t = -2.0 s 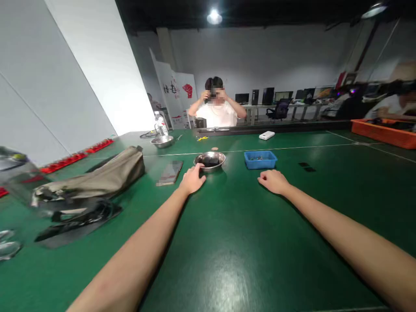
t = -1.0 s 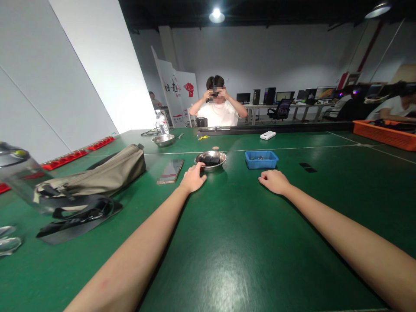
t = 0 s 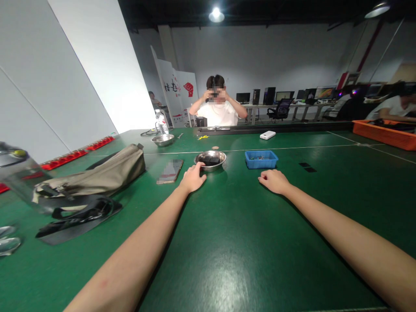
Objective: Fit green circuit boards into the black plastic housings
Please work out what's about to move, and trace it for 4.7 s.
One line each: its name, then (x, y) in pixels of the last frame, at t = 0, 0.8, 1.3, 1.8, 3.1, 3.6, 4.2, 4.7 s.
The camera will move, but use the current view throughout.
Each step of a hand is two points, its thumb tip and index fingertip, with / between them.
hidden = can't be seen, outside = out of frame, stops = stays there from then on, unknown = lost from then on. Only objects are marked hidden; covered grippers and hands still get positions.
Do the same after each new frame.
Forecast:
round steel bowl: (211, 160) (245, 184) (249, 194) (244, 203) (224, 174) (207, 163) stops
black plastic housing: hidden (249, 189) (249, 189) (249, 189) (254, 176) (247, 186) (246, 189) (243, 186)
left hand: (205, 176)/(204, 167) (235, 193)/(226, 185) (235, 205)/(238, 178) (233, 188)/(242, 181) (210, 171)/(211, 171) (202, 164)/(198, 165) (246, 200)/(244, 188) (237, 193)/(237, 181)
right hand: (259, 178)/(263, 185) (260, 173)/(263, 182) (262, 185)/(262, 186) (258, 184)/(256, 187) (258, 176)/(259, 172) (251, 184)/(253, 183) (251, 184)/(251, 185) (248, 193)/(244, 183)

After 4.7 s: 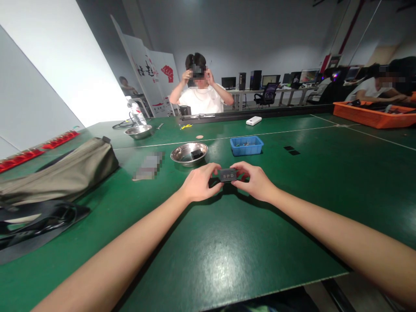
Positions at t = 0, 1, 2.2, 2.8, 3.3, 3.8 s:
right hand: (232, 182)/(229, 172) (233, 181)/(229, 169) (230, 177)/(228, 171) (225, 177)/(225, 172) (231, 181)/(228, 170) (234, 181)/(228, 170)

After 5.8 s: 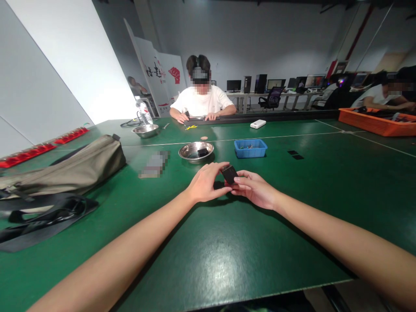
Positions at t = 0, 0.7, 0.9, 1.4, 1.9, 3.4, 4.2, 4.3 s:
black plastic housing: (229, 174) (227, 182) (229, 181) (232, 176) (226, 174) (230, 193) stops
small blue plastic basket: (250, 148) (250, 148) (250, 148) (250, 148) (250, 148) (233, 164) (238, 167) (238, 168)
left hand: (231, 188)/(229, 166) (230, 191)/(235, 167) (229, 187)/(233, 175) (228, 184)/(228, 178) (224, 179)/(227, 169) (224, 181)/(223, 162) (222, 181)/(226, 168) (223, 182)/(226, 168)
right hand: (233, 179)/(235, 176) (234, 192)/(234, 176) (235, 191)/(236, 176) (234, 184)/(233, 172) (235, 180)/(237, 178) (238, 175)/(236, 173) (244, 174)/(236, 171) (245, 172)/(237, 172)

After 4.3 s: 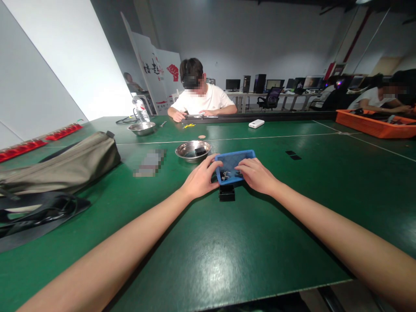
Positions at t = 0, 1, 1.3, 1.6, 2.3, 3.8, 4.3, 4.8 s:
black plastic housing: (227, 193) (227, 193) (227, 193) (227, 193) (227, 192) (224, 183) stops
small blue plastic basket: (235, 167) (230, 159) (231, 160) (246, 154) (244, 148) stops
green circuit board: (238, 172) (243, 187) stops
left hand: (220, 181)/(224, 167) (220, 178)/(216, 161) (222, 176)/(218, 157) (218, 169)/(217, 161) (228, 198)/(226, 188) (222, 189)/(224, 178) stops
right hand: (242, 172)/(234, 171) (250, 167)/(243, 158) (245, 167)/(243, 167) (255, 160)/(255, 160) (254, 157)/(255, 144) (251, 185)/(246, 176) unknown

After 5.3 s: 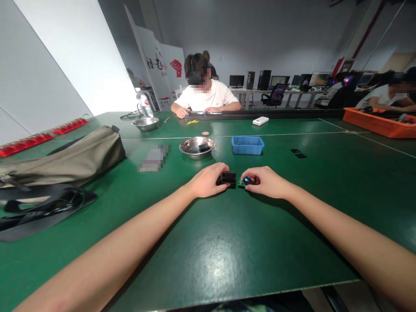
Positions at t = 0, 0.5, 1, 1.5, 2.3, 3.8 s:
green circuit board: (246, 181) (247, 169) (246, 166) (245, 169) (249, 166) (250, 174)
right hand: (247, 188)/(242, 184) (250, 167)/(246, 167) (245, 173)/(244, 165) (247, 173)/(244, 167) (251, 162)/(253, 162) (247, 170)/(248, 169)

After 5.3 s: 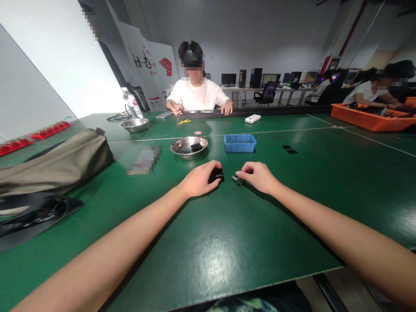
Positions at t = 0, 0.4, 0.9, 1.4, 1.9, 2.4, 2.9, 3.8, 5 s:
black plastic housing: (216, 175) (216, 175) (217, 173) (218, 173) (226, 178) (226, 179) (223, 176) stops
green circuit board: (238, 179) (239, 180) (238, 180) (240, 173) (230, 175) (229, 176) (232, 176) hidden hidden
left hand: (219, 180)/(221, 170) (219, 183)/(220, 168) (218, 179)/(218, 171) (219, 179)/(220, 170) (229, 186)/(229, 177) (231, 186)/(230, 176) (227, 182)/(226, 174) (231, 183)/(228, 172) (232, 183)/(229, 172)
right hand: (236, 173)/(243, 178) (241, 175)/(244, 177) (245, 178)/(242, 180) (245, 168)/(244, 172) (238, 169)/(236, 173) (236, 171)/(235, 176) (236, 173)/(233, 172) (230, 178)/(231, 175) (232, 175)/(231, 172)

